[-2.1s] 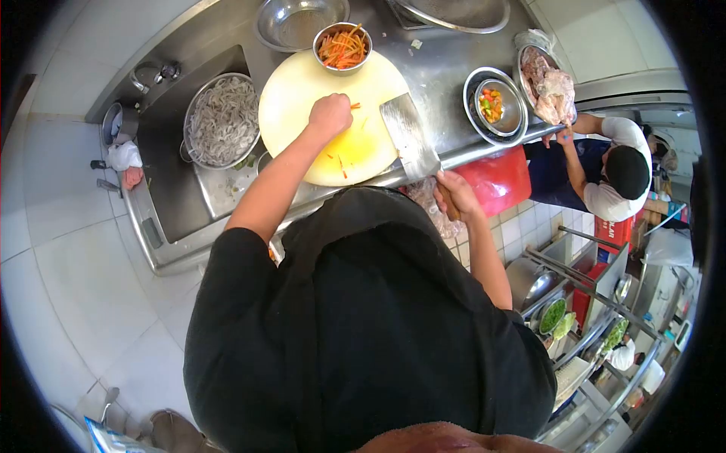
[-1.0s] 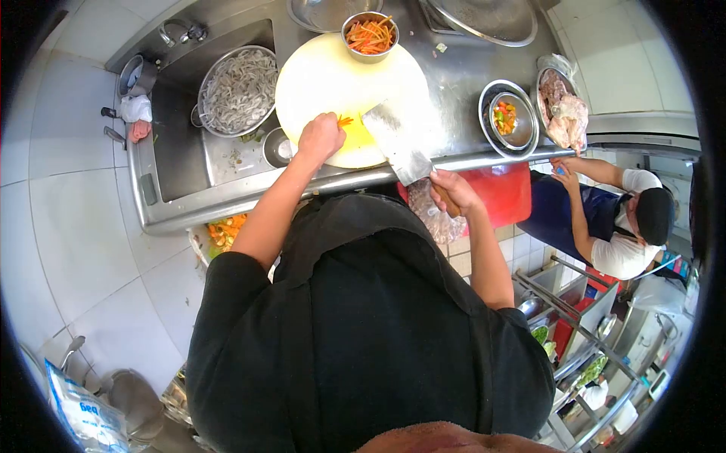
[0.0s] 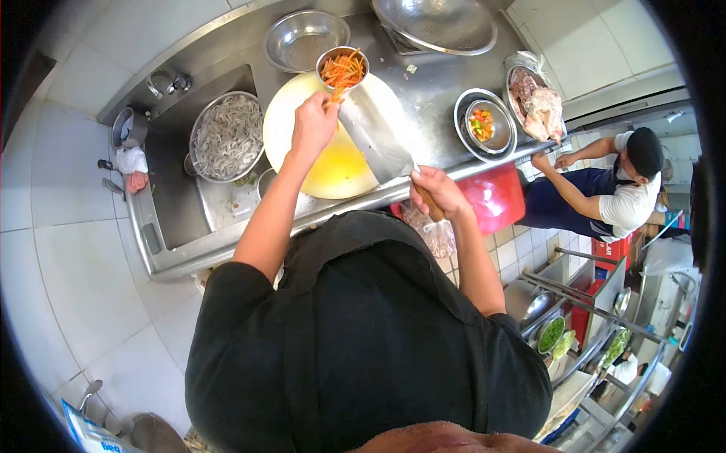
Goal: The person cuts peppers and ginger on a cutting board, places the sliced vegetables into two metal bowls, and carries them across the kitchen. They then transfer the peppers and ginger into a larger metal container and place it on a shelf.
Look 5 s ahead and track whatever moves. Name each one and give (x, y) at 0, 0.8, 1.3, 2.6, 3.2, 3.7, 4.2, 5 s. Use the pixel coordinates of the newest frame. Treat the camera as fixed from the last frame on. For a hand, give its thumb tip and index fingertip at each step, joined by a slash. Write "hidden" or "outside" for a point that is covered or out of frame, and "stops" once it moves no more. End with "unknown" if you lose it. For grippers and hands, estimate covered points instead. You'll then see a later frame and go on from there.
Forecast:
cleaver with wooden handle: (378, 139) (403, 138) (354, 140) (364, 146) (364, 146) hidden hidden hidden
small steel pot of julienned peppers: (343, 69) (343, 70) (340, 71) (390, 249) (495, 300) (565, 294) (615, 272) (632, 256)
steel bowl for diced peppers: (487, 126) (487, 126) (487, 126) (468, 271) (499, 346) (554, 335) (594, 296) (616, 283)
left hand: (337, 105)/(330, 100) (338, 86)/(338, 81) (321, 73)/(313, 77) (376, 243)/(374, 246) (497, 294)/(494, 294) (570, 284)/(569, 283) (618, 265)/(618, 265) (635, 249)/(635, 248)
right hand: (411, 172)/(409, 182) (413, 178)/(413, 186) (387, 174)/(389, 162) (464, 291)/(463, 285) (487, 357)/(485, 355) (544, 344)/(541, 344) (588, 304)/(586, 304) (613, 287)/(611, 287)

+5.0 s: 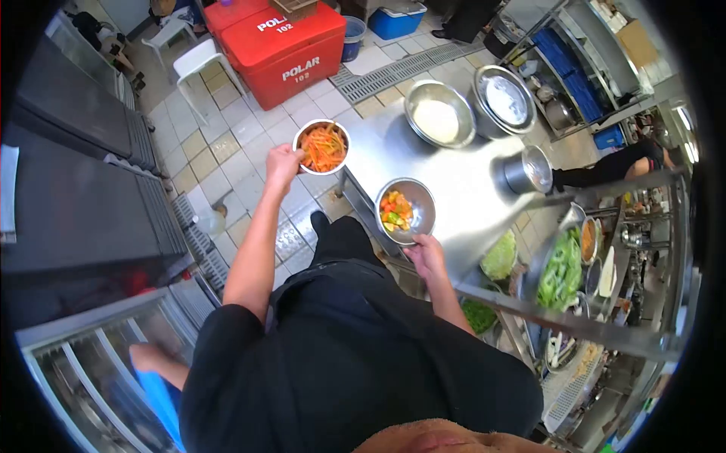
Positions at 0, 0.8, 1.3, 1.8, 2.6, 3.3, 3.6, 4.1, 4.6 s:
small steel pot of julienned peppers: (322, 147) (294, 41) (371, 22) (420, 18) (532, 51) (589, 97) (613, 129) (632, 173) (629, 201)
steel bowl for diced peppers: (405, 211) (357, 32) (414, 24) (475, 18) (542, 81) (593, 113) (605, 139) (621, 174) (624, 188)
left hand: (299, 153)/(298, 158) (280, 47)/(276, 50) (360, 22)/(353, 24) (407, 16)/(405, 17) (521, 48)/(521, 48) (580, 94)/(579, 94) (605, 126)/(605, 125) (627, 173)/(626, 172) (626, 201)/(624, 201)
right hand: (416, 235)/(415, 231) (362, 62)/(365, 64) (405, 50)/(403, 51) (467, 36)/(466, 39) (533, 88)/(531, 90) (587, 118)/(586, 119) (598, 143)/(597, 144) (615, 175)/(614, 176) (618, 184)/(617, 185)

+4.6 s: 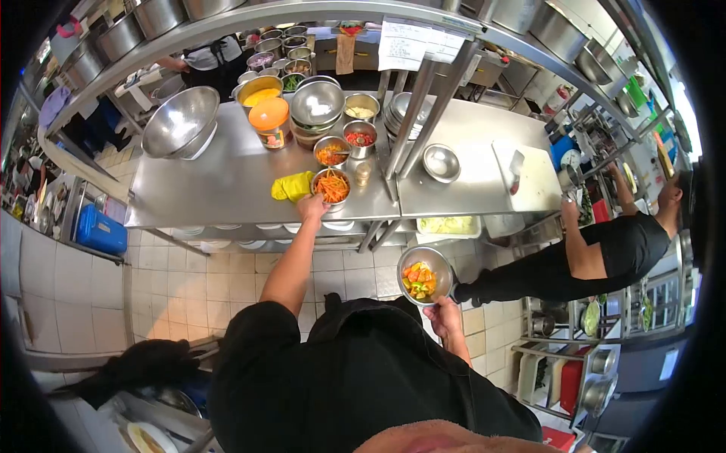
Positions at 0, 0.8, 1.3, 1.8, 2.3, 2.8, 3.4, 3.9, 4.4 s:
steel bowl for diced peppers: (425, 275) (389, 226) (390, 213) (364, 158) (354, 181) (308, 145) (252, 113) (283, 103) (464, 147)
steel canister with pepper chunks: hidden outside outside outside (163, 4) (114, 32) (231, 166) (256, 150) (162, 138)
left hand: (322, 192)/(322, 196) outside (189, 17)/(182, 7) outside (162, 16)/(152, 12) (123, 60)/(111, 55) (238, 196)/(227, 184) (263, 186)/(253, 175) (149, 180)/(128, 165)
right hand: (435, 296)/(433, 295) (407, 240)/(405, 240) (412, 226)/(411, 225) (397, 167)/(391, 164) (383, 192)/(377, 191) (331, 153)/(323, 148) (275, 127)/(272, 126) (307, 118)/(310, 116) (464, 162)/(460, 163)

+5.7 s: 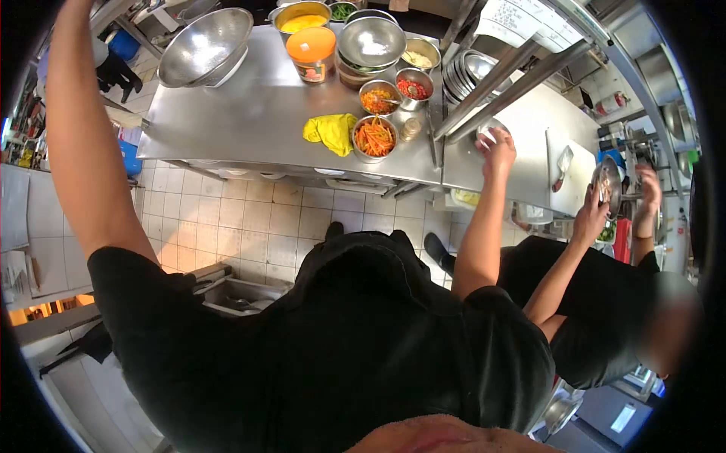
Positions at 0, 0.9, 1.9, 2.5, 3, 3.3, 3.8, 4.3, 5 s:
steel canister with pepper strips: hidden (395, 152) (425, 124) (380, 124) (408, 115) (417, 117) (416, 125) (420, 127) (387, 129)

